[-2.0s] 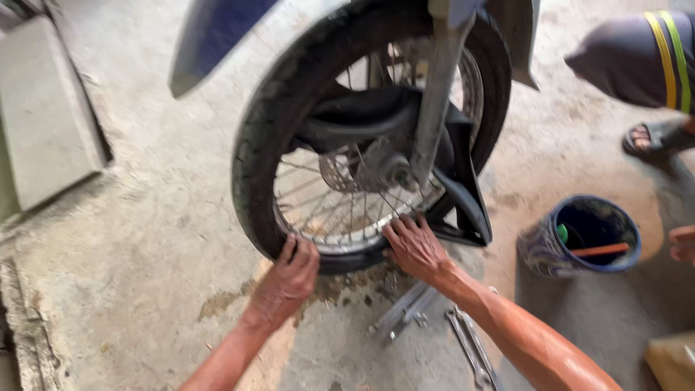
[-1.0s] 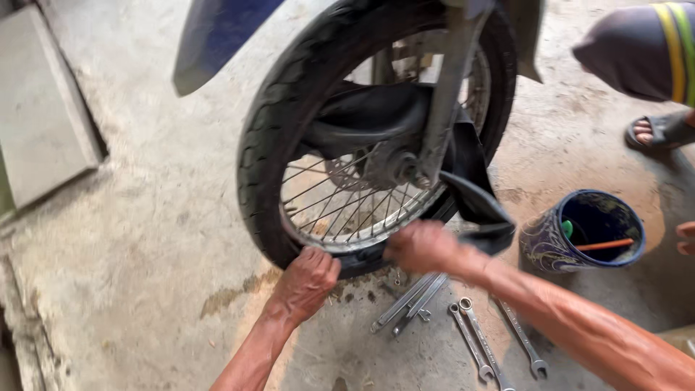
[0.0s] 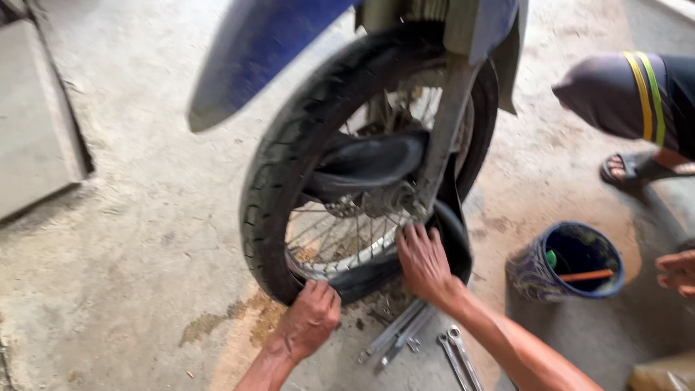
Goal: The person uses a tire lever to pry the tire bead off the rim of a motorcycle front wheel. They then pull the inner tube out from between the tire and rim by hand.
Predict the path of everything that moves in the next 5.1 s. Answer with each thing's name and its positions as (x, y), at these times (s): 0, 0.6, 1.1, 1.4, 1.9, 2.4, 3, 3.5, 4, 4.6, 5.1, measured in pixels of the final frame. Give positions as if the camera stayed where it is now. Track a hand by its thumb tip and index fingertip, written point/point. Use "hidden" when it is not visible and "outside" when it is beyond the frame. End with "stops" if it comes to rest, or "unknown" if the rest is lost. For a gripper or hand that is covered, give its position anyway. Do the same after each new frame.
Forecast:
black rubber inner tube: (391, 157) (393, 156) (396, 156) (409, 118) (389, 154) (384, 169) (379, 175) (380, 172) (384, 178) stops
spoked motorcycle wheel with tire: (369, 174) (363, 176) (365, 176) (367, 167) (364, 167) (367, 157) stops
left hand: (334, 309)/(330, 300) (338, 315)/(342, 297) (336, 285)/(340, 275) (321, 263)/(324, 259) (350, 236)/(354, 233) (310, 231)/(324, 204) (323, 297)/(327, 273) (328, 295)/(333, 279) (330, 308)/(336, 297) (339, 301)/(341, 280) (340, 300)/(342, 281)
right hand: (401, 269)/(393, 235) (355, 267)/(365, 263) (411, 226)/(452, 188) (490, 156)/(553, 125) (329, 300)/(339, 282) (368, 284)/(362, 247) (400, 250)/(393, 235) (405, 269)/(403, 256) (423, 252)/(430, 248) (368, 311)/(360, 270) (357, 301)/(356, 276)

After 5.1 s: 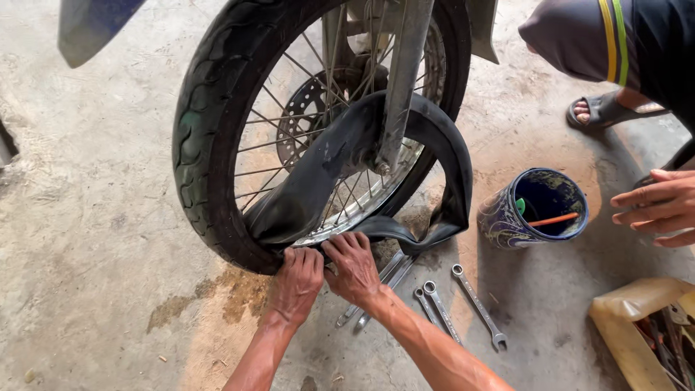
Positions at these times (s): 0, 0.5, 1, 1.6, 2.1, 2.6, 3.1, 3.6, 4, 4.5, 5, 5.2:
black rubber inner tube: (347, 139) (349, 139) (353, 140) (351, 135) (353, 136) (351, 139) (351, 141) (354, 143) stops
spoked motorcycle wheel with tire: (326, 117) (321, 120) (326, 121) (322, 119) (326, 119) (322, 124) (322, 127) (323, 130) (323, 129) (329, 134) (326, 128) (326, 129)
wide steel tire lever with dark ends: (391, 286) (391, 286) (394, 303) (411, 322) (366, 300) (373, 270) (348, 296) (370, 266) (350, 285) (367, 268) (369, 267) (372, 270)
left hand: (310, 270)/(310, 251) (316, 268)/(315, 251) (315, 265)/(315, 247) (316, 265)/(317, 246) (314, 266)/(315, 246) (315, 266)/(316, 249) (323, 268)/(320, 259) (323, 271)/(319, 256) (325, 267)/(323, 257) (334, 271)/(330, 260) (325, 275)/(323, 255) (324, 274)/(323, 250)
right hand: (327, 269)/(324, 244) (427, 273)/(419, 261) (413, 301)/(404, 296) (395, 329)/(403, 314) (360, 303)/(363, 277) (366, 268)/(360, 261) (344, 288)/(340, 276) (350, 262)/(345, 264) (347, 266)/(344, 256) (360, 269)/(368, 270) (360, 263)/(360, 257) (361, 269)/(358, 260)

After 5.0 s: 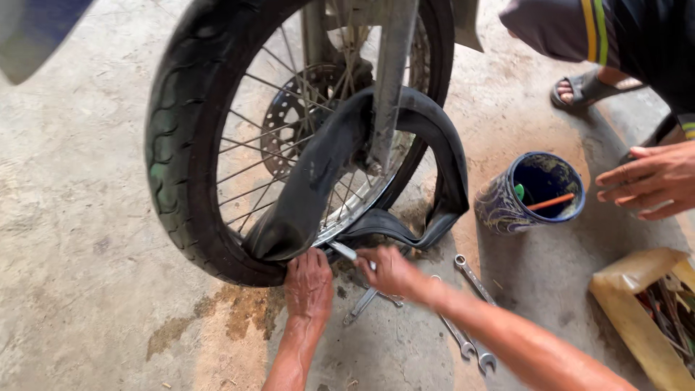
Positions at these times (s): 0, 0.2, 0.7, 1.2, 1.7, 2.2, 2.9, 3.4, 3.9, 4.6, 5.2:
wide steel tire lever with dark ends: (365, 262) (368, 265) (357, 236) (364, 241) (376, 348) stops
left hand: (320, 274)/(316, 253) (319, 274)/(316, 249) (320, 275)/(323, 259) (319, 276)/(320, 258) (323, 275)/(321, 259) (323, 277)/(321, 257) (322, 277)/(322, 258) (328, 279)/(321, 261) (325, 282)/(324, 261) (298, 311)/(303, 283) (283, 296)/(288, 270)
right hand: (355, 259)/(354, 252) (357, 264)/(353, 256) (357, 233)/(371, 235) (373, 241)/(398, 244) (373, 252)/(359, 222) (383, 253)/(383, 250) (354, 254)/(339, 240) (286, 259)/(286, 259) (344, 202)/(335, 204) (299, 247)/(297, 235) (298, 268)/(296, 240)

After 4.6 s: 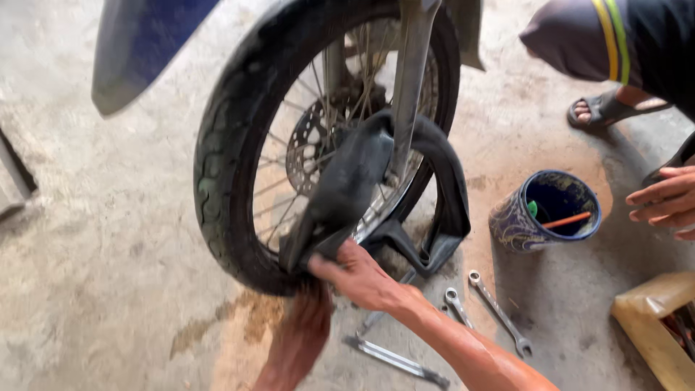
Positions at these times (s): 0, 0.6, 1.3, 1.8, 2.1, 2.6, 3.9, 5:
black rubber inner tube: (361, 161) (357, 167) (356, 164) (361, 166) (360, 167) (362, 160) (351, 163) (327, 171)
spoked motorcycle wheel with tire: (329, 139) (330, 141) (328, 139) (335, 138) (333, 137) (339, 138) (339, 134) (301, 147)
left hand: (318, 322)/(323, 295) (303, 307)/(309, 282) (310, 293)/(314, 275) (318, 293)/(324, 270) (319, 291)/(324, 272) (321, 290)/(324, 273) (325, 286)/(332, 262) (336, 288)/(334, 265)
right hand: (322, 258)/(319, 248) (319, 280)/(318, 253) (332, 266)/(324, 267) (346, 255)/(336, 258) (333, 254)/(331, 243) (329, 243)/(328, 255) (370, 269)/(368, 237) (334, 291)/(329, 258)

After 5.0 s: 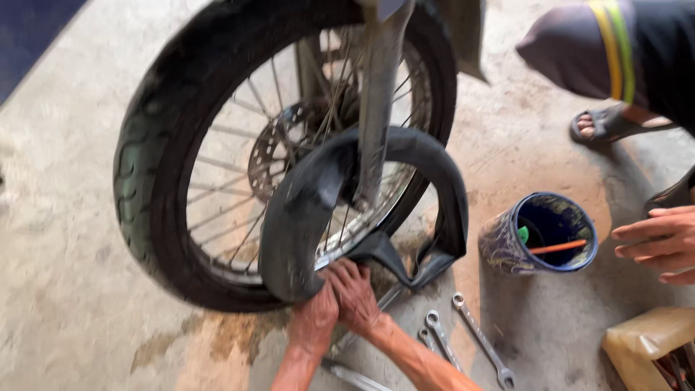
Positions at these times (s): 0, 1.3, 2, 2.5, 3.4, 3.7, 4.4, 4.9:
black rubber inner tube: (320, 174) (326, 170) (329, 176) (319, 161) (320, 163) (322, 164) (331, 167) (338, 169)
spoked motorcycle wheel with tire: (293, 147) (296, 142) (303, 143) (300, 141) (295, 139) (299, 140) (307, 143) (309, 142)
slim silver tire lever: (375, 310) (375, 310) (375, 310) (375, 310) (379, 357) (371, 356) (361, 302) (349, 308)
left hand: (325, 298)/(324, 274) (323, 300)/(326, 281) (324, 300)/(329, 270) (279, 282)/(292, 267) (296, 291)/(301, 269) (298, 291)/(305, 275) (306, 290)/(315, 267) (317, 286)/(320, 266)
right hand: (322, 302)/(319, 267) (376, 263)/(373, 252) (391, 264)/(378, 239) (390, 327)/(372, 307) (385, 362)/(379, 343) (364, 348)/(370, 345) (379, 311)/(369, 287) (360, 319)/(355, 290)

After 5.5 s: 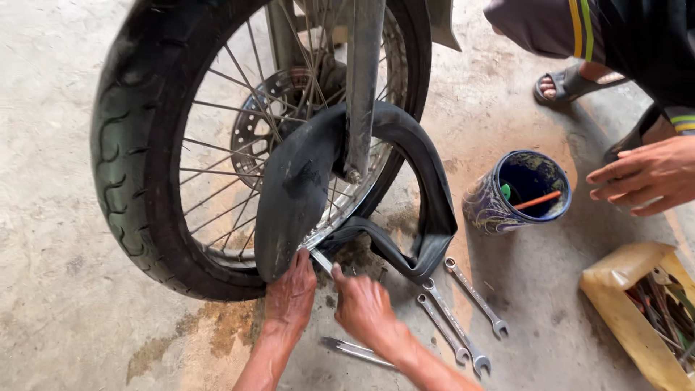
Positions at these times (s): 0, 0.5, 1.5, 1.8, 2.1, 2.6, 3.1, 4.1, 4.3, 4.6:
black rubber inner tube: (309, 152) (301, 151) (323, 156) (323, 155) (325, 154) (327, 155) (328, 152) (324, 155) (316, 153) (310, 155)
spoked motorcycle wheel with tire: (274, 128) (267, 131) (285, 134) (284, 131) (284, 131) (284, 131) (281, 129) (274, 128) (269, 129) (259, 129)
slim silver tire lever: (339, 277) (353, 257) (345, 268) (353, 265) (361, 259) (353, 268) (371, 251) (367, 258) (367, 251) (361, 255)
left hand: (302, 274)/(303, 261) (299, 278)/(304, 260) (315, 271)/(314, 246) (315, 274)/(316, 250) (319, 279)/(320, 252) (320, 281)/(321, 254) (325, 276)/(325, 251) (323, 286)/(324, 259) (318, 278)/(319, 248) (304, 282)/(308, 262)
right hand: (343, 294)/(335, 263) (354, 257)/(357, 263) (353, 285)/(342, 253) (354, 278)/(346, 251) (363, 273)/(351, 244) (356, 285)/(352, 256) (382, 268)/(360, 243) (385, 269)/(365, 245) (381, 266)/(363, 242) (377, 268)/(357, 245)

